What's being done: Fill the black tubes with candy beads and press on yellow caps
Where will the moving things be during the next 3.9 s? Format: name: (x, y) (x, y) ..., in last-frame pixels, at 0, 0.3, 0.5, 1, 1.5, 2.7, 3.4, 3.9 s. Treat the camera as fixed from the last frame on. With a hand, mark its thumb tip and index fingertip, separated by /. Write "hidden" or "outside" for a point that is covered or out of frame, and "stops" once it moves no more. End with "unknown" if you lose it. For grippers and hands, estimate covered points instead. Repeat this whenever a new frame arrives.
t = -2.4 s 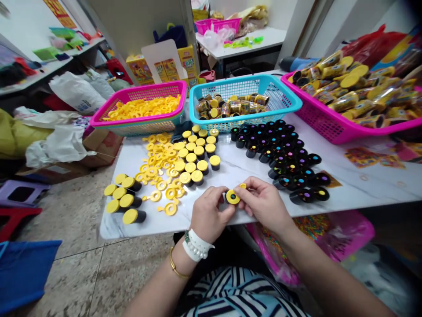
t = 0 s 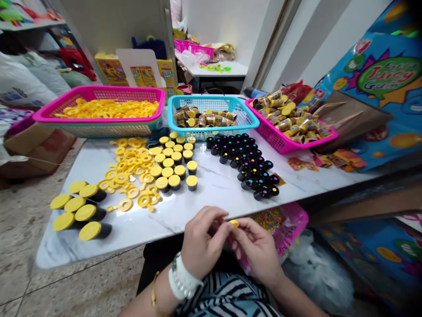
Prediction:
black tube: (246, 184) (247, 184) (248, 184) (214, 206) (211, 209) (211, 214) (212, 212) (200, 176)
yellow cap: (233, 224) (251, 225) (249, 227) (222, 206) (213, 206) (213, 211) (212, 208) (200, 170)
left hand: (229, 221)/(231, 218) (249, 192)/(248, 180) (252, 188)/(248, 179) (213, 213)/(214, 199) (214, 215)/(215, 205) (217, 216)/(217, 207) (217, 216)/(216, 210) (193, 222)/(188, 206)
right hand: (234, 229)/(230, 230) (252, 229)/(252, 234) (250, 232)/(246, 234) (227, 208)/(221, 202) (212, 203)/(220, 204) (216, 208)/(219, 207) (210, 207)/(213, 205) (201, 180)/(205, 167)

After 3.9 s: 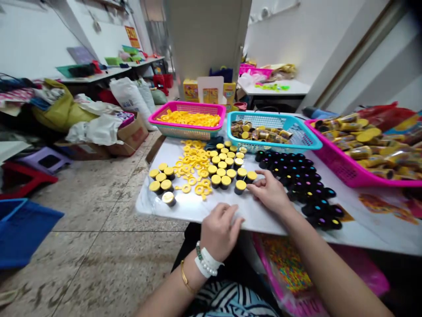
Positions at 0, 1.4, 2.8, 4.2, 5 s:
yellow cap: hidden (305, 238) (272, 211) (267, 212) (269, 214)
left hand: (240, 217)/(238, 202) (304, 225)/(301, 215) (273, 209)/(267, 215) (271, 219)/(268, 210) (268, 221)/(267, 215)
right hand: (250, 185)/(254, 174) (308, 239)/(300, 236) (272, 205)/(279, 212) (271, 209)/(276, 214) (272, 208)/(277, 215)

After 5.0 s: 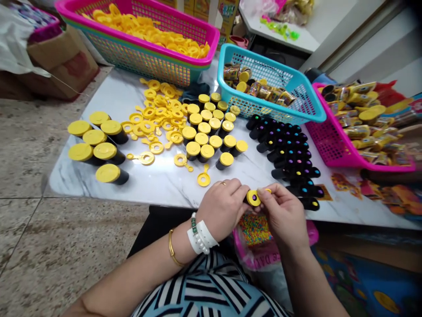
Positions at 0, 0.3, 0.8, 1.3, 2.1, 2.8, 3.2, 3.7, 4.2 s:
black tube: (250, 200) (251, 200) (253, 201) (247, 201) (243, 181) (236, 132) stops
yellow cap: (254, 197) (254, 196) (257, 198) (252, 198) (251, 176) (239, 125) stops
black tube: (266, 145) (266, 145) (266, 145) (266, 145) (266, 145) hidden hidden (267, 139) (201, 195)
left hand: (250, 204)/(249, 196) (263, 210)/(258, 184) (258, 208)/(252, 189) (255, 202)/(248, 196) (230, 188)/(232, 175) (238, 169)/(233, 151) (237, 172)/(228, 149) (249, 198)/(246, 173) (206, 200)/(208, 184)
right hand: (259, 190)/(261, 197) (260, 190)/(263, 196) (272, 187)/(263, 195) (251, 191)/(255, 194) (242, 184)/(245, 179) (232, 133)/(233, 130) (260, 152)/(260, 143) (264, 143)/(269, 140) (215, 185)/(212, 170)

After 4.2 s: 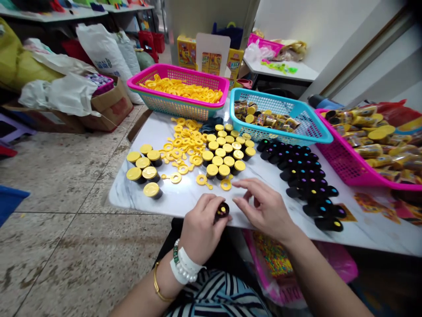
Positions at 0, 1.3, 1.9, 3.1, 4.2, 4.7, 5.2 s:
black tube: (222, 210) (238, 212) (237, 206) (236, 211) (250, 183) (248, 164) (248, 164)
yellow cap: (226, 185) (242, 209) (242, 206) (241, 208) (256, 179) (251, 159) (251, 159)
yellow cap: (202, 180) (202, 180) (202, 180) (202, 180) (202, 180) (205, 194) (251, 214)
left hand: (226, 215)/(227, 200) (241, 216)/(238, 208) (241, 201)/(239, 211) (233, 217)/(239, 205) (232, 203)/(234, 197) (207, 197)/(207, 186) (254, 214)/(257, 208)
right hand: (233, 201)/(230, 188) (241, 205)/(239, 200) (243, 200)/(244, 206) (241, 215)/(240, 206) (249, 185)/(254, 183) (253, 200)/(253, 194) (260, 224)/(255, 217)

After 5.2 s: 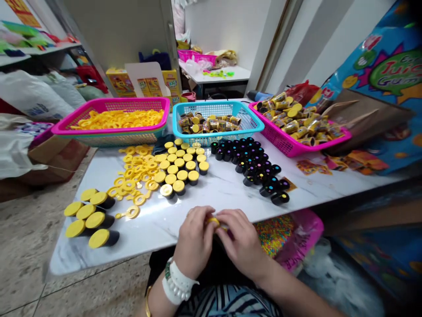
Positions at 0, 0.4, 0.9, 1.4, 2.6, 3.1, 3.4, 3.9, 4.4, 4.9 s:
black tube: (250, 180) (247, 181) (201, 211) (198, 218) (200, 219) (197, 223) (202, 224) (202, 224) (213, 170) (212, 164)
yellow cap: (214, 221) (253, 224) (231, 216) (196, 215) (198, 218) (196, 220) (199, 221) (202, 219) (213, 164) (212, 159)
yellow cap: (132, 212) (132, 212) (132, 212) (132, 212) (132, 212) (132, 212) (132, 212) (132, 212) (132, 212) (147, 217)
left hand: (213, 220)/(215, 213) (253, 187)/(244, 178) (202, 218)/(200, 208) (196, 223)/(200, 214) (195, 213)/(198, 217) (203, 224)/(198, 212) (205, 219)/(201, 212) (199, 228)/(202, 224) (168, 230)/(159, 216) (159, 232)/(157, 222)
right hand: (221, 228)/(215, 223) (254, 227)/(254, 224) (233, 215)/(230, 213) (192, 211)/(198, 208) (196, 209)/(204, 212) (201, 209)/(203, 207) (194, 214)/(200, 210) (202, 229)/(200, 219) (212, 171)/(214, 165) (216, 180)/(220, 167)

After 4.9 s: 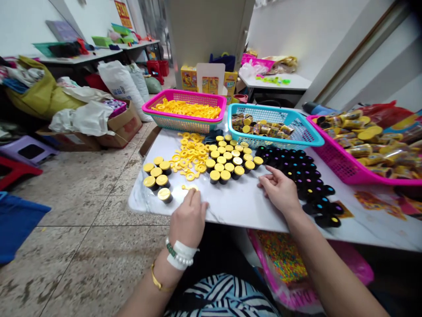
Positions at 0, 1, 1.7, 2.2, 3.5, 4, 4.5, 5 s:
black tube: (328, 221) (324, 216) (254, 202) (256, 203) (254, 206) (253, 208) (254, 205) (255, 210)
yellow cap: (194, 189) (342, 231) hidden hidden (271, 212) (257, 206) (258, 203) (258, 207)
left hand: (205, 205)/(204, 196) (321, 227)/(320, 214) (257, 207)/(256, 198) (259, 208)/(258, 199) (255, 212)/(256, 201) (254, 213)/(255, 206) (258, 202)/(257, 207) (261, 211)/(259, 201)
right hand: (261, 179)/(265, 168) (345, 230)/(341, 238) (300, 219)/(296, 216) (285, 248)/(277, 246) (274, 206)/(264, 204) (256, 196)/(258, 202) (257, 195)/(260, 197) (254, 199)/(258, 199)

